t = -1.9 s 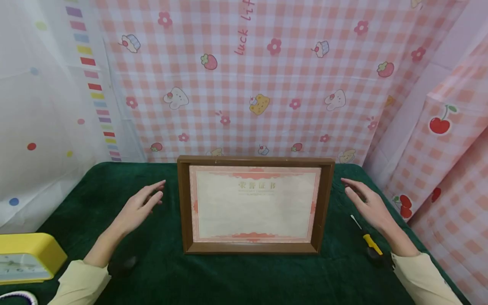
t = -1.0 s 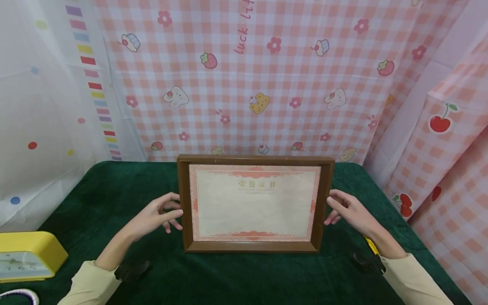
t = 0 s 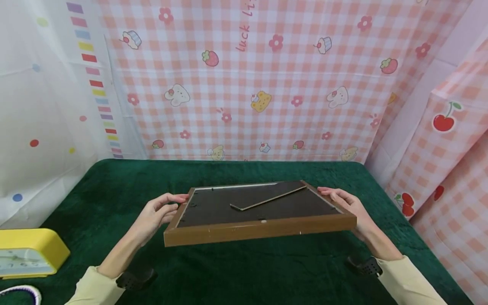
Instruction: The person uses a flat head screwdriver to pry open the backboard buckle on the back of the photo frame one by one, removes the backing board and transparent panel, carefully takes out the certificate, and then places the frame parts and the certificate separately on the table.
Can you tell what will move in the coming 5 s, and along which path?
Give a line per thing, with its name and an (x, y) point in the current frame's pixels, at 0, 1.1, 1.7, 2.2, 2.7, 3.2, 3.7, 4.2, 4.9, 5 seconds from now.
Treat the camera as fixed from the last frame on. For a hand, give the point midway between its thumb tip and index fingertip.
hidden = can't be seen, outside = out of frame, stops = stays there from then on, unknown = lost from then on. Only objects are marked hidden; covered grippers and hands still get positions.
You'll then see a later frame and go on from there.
brown wooden photo frame: (253, 208) (253, 222) stops
left hand: (184, 200) (197, 208) (197, 210) (197, 210) (197, 210) (197, 210) (199, 246) (200, 246) (190, 231) (189, 227)
right hand: (320, 192) (306, 206) (304, 207) (303, 205) (303, 205) (325, 206) (321, 210) (299, 185) (302, 189) (306, 191)

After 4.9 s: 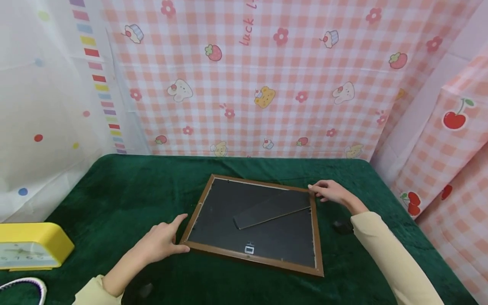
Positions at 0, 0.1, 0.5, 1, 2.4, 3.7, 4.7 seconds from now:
left hand: (192, 228) (192, 224) (193, 210) (207, 200) (218, 208) (218, 218) (217, 217)
right hand: (305, 186) (309, 189) (319, 206) (310, 230) (299, 218) (298, 224) (368, 237)

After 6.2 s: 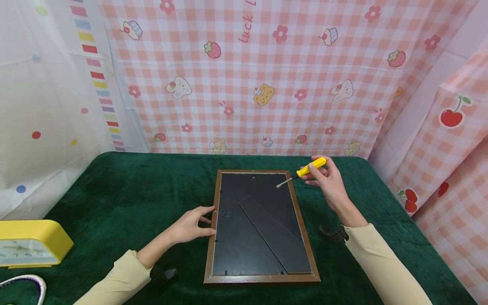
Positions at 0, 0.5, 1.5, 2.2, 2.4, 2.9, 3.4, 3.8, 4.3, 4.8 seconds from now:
yellow-handled flat head screwdriver: (303, 171) (258, 176) (246, 186) (244, 186) (243, 185) (242, 183) (233, 178) (223, 172) (225, 172) (234, 166)
right hand: (306, 161) (263, 167) (253, 178) (250, 179) (250, 179) (245, 178) (234, 171) (221, 167) (223, 168) (232, 161)

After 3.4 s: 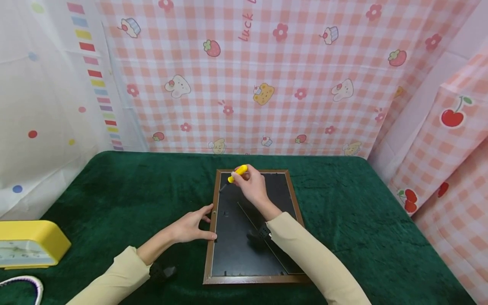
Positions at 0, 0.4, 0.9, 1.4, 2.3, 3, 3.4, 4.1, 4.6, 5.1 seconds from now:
yellow-handled flat head screwdriver: (233, 178) (222, 172) (225, 172) (233, 166) (248, 209) (243, 227) (244, 229) (241, 232) (236, 230) (236, 228)
left hand: (216, 216) (216, 216) (216, 216) (216, 216) (210, 252) (210, 272) (213, 275) stops
right hand: (233, 171) (221, 167) (222, 168) (232, 161) (251, 198) (248, 217) (249, 219) (245, 222) (238, 224) (239, 220)

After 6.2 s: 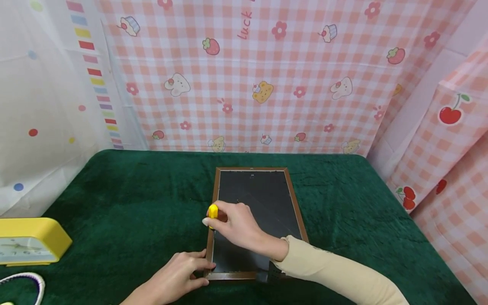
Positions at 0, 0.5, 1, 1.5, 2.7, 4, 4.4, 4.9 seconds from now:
brown wooden photo frame: (255, 218) (256, 218) (256, 217) (257, 218) (256, 218) (233, 200) (235, 203) (250, 212)
yellow-handled flat head screwdriver: (212, 218) (222, 217) (224, 214) (269, 183) (296, 189) (301, 211) (304, 212) (319, 198)
left hand: (215, 269) (214, 269) (213, 269) (213, 272) (215, 175) (181, 173) (180, 181) (188, 208)
right hand: (207, 216) (218, 213) (222, 209) (270, 173) (297, 180) (302, 200) (305, 199) (316, 187)

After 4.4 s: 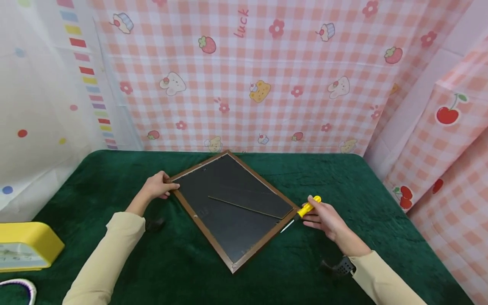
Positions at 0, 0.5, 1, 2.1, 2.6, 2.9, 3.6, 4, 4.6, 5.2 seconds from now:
brown wooden photo frame: (232, 204) (247, 213) (265, 218) (269, 222) stops
yellow-handled flat head screwdriver: (302, 213) (317, 199) (318, 189) (274, 175) (251, 184) (241, 187) (238, 189) (236, 188) (227, 181) (217, 178)
left hand: (176, 182) (184, 209) (200, 248) (211, 211) stops
right hand: (303, 200) (314, 187) (316, 177) (278, 163) (256, 174) (249, 178) (244, 181) (242, 180) (229, 173) (215, 170)

